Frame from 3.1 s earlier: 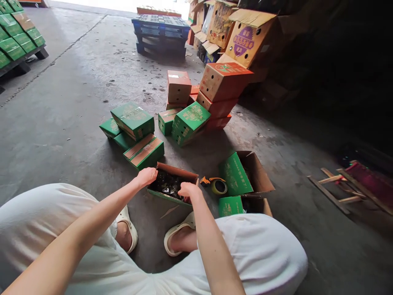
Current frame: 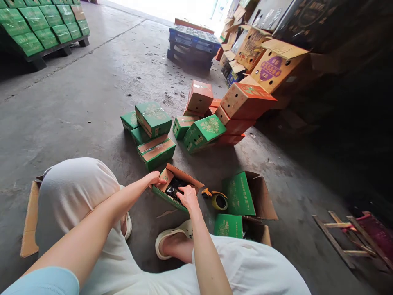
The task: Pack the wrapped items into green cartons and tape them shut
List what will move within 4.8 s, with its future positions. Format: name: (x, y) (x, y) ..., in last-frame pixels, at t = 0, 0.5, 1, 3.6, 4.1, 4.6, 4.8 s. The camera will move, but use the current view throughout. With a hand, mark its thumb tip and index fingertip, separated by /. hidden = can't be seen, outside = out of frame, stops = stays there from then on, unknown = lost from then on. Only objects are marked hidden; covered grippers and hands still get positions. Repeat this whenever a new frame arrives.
right hand: (178, 193)/(177, 189) (172, 191)/(172, 192) (173, 189)/(174, 190) (192, 189)/(192, 191) (204, 182)/(207, 182) (225, 199)/(219, 193) (222, 197)/(216, 191)

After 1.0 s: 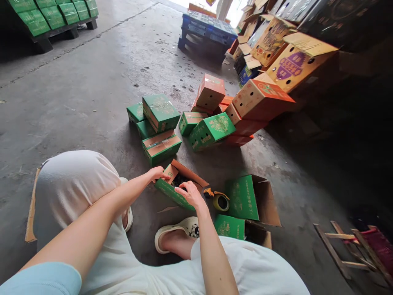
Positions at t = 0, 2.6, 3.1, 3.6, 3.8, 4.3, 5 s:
yellow tape dispenser: (218, 200) (218, 200) (221, 199) (217, 201) (216, 201) (221, 195) (184, 188)
left hand: (172, 177)/(165, 177) (170, 174)/(167, 164) (173, 174)/(169, 166) stops
right hand: (176, 188)/(178, 189) (195, 190)/(195, 191) (208, 183)/(211, 183) (228, 201)/(221, 195) (225, 199)/(218, 193) (225, 193)/(224, 192) (183, 192)/(187, 193)

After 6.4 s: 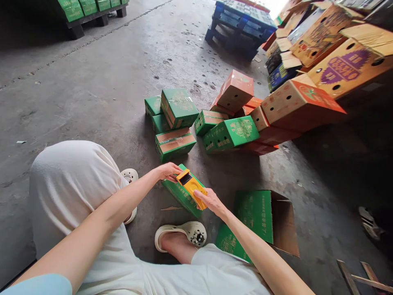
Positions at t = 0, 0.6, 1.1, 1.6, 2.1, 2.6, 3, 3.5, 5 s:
yellow tape dispenser: (193, 188) (194, 190) (195, 190) (199, 192) (192, 187) (192, 185) (192, 185) (195, 185) (233, 226)
left hand: (186, 174)/(185, 174) (188, 176)/(185, 175) (188, 177)/(185, 176) (177, 162)/(173, 162) unknown
right hand: (193, 190)/(194, 196) (195, 192)/(196, 199) (195, 192)/(195, 199) (198, 193)/(200, 200) (189, 185)/(193, 195) (187, 183)/(191, 193) (187, 183)/(191, 194) (190, 184)/(194, 195) (231, 226)/(235, 237)

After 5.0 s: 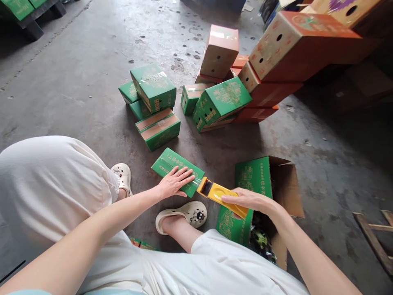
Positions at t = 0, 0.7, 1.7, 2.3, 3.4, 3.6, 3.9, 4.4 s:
small green carton: (177, 172) hidden (178, 172) (167, 171) (165, 170) (166, 170) (166, 170) (170, 172)
yellow tape dispenser: (222, 197) (250, 223) (215, 193) (215, 166) (196, 182) (203, 194) (194, 191) (193, 190)
right hand: (220, 198)/(228, 208) (245, 217)/(257, 230) (209, 189)/(218, 200) (211, 166)/(219, 176) (197, 186)/(203, 193) (202, 195)/(209, 203) (194, 191)/(198, 200) (191, 189)/(197, 199)

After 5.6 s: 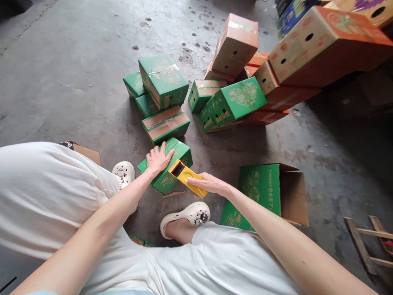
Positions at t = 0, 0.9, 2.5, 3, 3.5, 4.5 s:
small green carton: (166, 166) (176, 172) hidden (169, 170) (173, 173) (170, 169)
yellow tape dispenser: (189, 179) (204, 198) (219, 197) (203, 187) (205, 184) (188, 177)
left hand: (172, 150)/(163, 142) (178, 194)/(175, 163) unknown
right hand: (187, 179)/(192, 189) (199, 197)/(204, 205) (218, 199)/(224, 208) (195, 186)/(205, 192) (198, 182)/(207, 191) (184, 178)/(194, 186)

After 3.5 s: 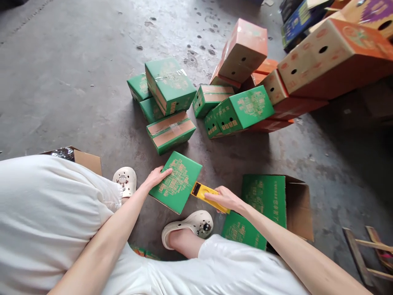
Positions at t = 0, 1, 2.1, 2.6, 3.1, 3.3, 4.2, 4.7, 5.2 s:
small green carton: (176, 182) (173, 178) (178, 186) (176, 185) (182, 188) (184, 189) (183, 191) (185, 192) (187, 187)
yellow tape dispenser: (211, 197) (214, 206) (216, 208) (211, 201) (227, 210) (239, 222) (222, 208) (224, 221) (224, 221)
left hand: (172, 170)/(169, 171) (168, 164)/(166, 166) (174, 171)/(172, 181) (173, 167)/(163, 162) unknown
right hand: (204, 194)/(212, 203) (191, 192)/(200, 200) (206, 201)/(215, 211) (188, 193)/(198, 201) (218, 215)/(223, 224) (229, 224)/(234, 234) (208, 201)/(211, 203) (192, 185)/(195, 191) (198, 181)/(194, 179)

